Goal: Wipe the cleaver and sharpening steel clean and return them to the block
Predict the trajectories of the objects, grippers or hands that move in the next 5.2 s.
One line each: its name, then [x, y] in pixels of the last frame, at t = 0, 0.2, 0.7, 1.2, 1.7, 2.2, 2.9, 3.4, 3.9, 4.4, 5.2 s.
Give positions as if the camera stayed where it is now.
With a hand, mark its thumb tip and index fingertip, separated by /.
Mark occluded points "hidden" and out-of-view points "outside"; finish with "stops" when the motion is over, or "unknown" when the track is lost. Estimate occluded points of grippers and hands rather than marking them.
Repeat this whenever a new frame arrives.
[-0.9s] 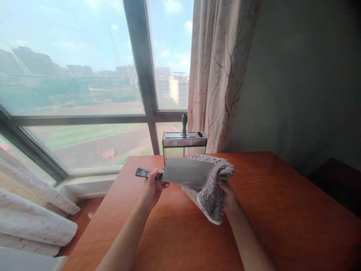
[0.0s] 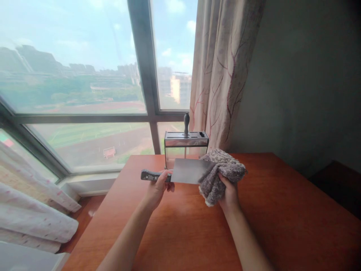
steel cleaver with black handle: [182, 172] [181, 172] [188, 169] [202, 172] [204, 171] [194, 175] [174, 164] [185, 173] [181, 175] [182, 177] [175, 180]
grey fluffy cloth: [221, 175] [217, 178] [211, 183] [211, 178] [213, 177] [198, 177] [173, 172] [178, 181] [172, 182] [175, 184] [153, 174]
left hand: [168, 171]/[174, 176] [166, 171]/[172, 175] [176, 176]/[180, 177] [199, 194]/[199, 192] [203, 197]/[197, 186] [195, 190]/[191, 178] [165, 175]/[162, 168] [170, 178]/[171, 171] [159, 172]/[172, 168] [167, 175]/[178, 173] [141, 166]/[149, 161]
right hand: [219, 174]/[223, 167] [220, 174]/[218, 169] [219, 174]/[213, 170] [220, 173]/[210, 169] [219, 171]/[211, 169] [203, 178]/[198, 174] [202, 178]/[198, 185] [194, 186]/[190, 187] [188, 192]/[183, 197] [185, 198]/[188, 209] [188, 195]/[188, 205]

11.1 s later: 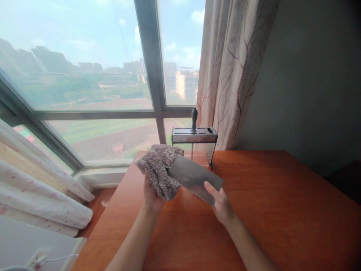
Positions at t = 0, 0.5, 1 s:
steel cleaver with black handle: [185, 173] [181, 179] [185, 178]
grey fluffy cloth: [160, 170] [156, 171] [148, 169]
left hand: [151, 168]/[157, 161] [151, 167]/[155, 162] [141, 167]/[148, 161]
right hand: [206, 182]/[200, 178] [200, 194]/[193, 201] [213, 181]/[205, 183]

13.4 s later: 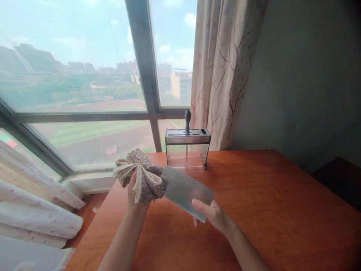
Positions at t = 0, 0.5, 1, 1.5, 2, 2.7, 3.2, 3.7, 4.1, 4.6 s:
steel cleaver with black handle: [175, 187] [177, 187] [178, 183] [180, 184] [180, 184] [180, 180] [177, 185] [186, 171] [186, 174] [188, 174]
grey fluffy cloth: [140, 176] [142, 175] [138, 177] [145, 175] [155, 178] [163, 180] [144, 174] [176, 189] [170, 183] [170, 181]
left hand: [140, 168]/[143, 170] [145, 171]/[146, 170] [133, 170]/[140, 169] [141, 167]/[147, 164] [154, 170]/[158, 169] [160, 171]/[163, 166] [139, 168]/[145, 163] [174, 179]/[172, 173] [165, 173]/[173, 171] [167, 174]/[171, 173]
right hand: [193, 202]/[193, 216] [195, 203]/[197, 218] [203, 193]/[200, 204] [200, 196]/[201, 210] [192, 199]/[192, 211] [191, 199]/[190, 210] [192, 202]/[194, 216] [198, 193]/[193, 192] [199, 191]/[198, 206] [201, 191]/[201, 205]

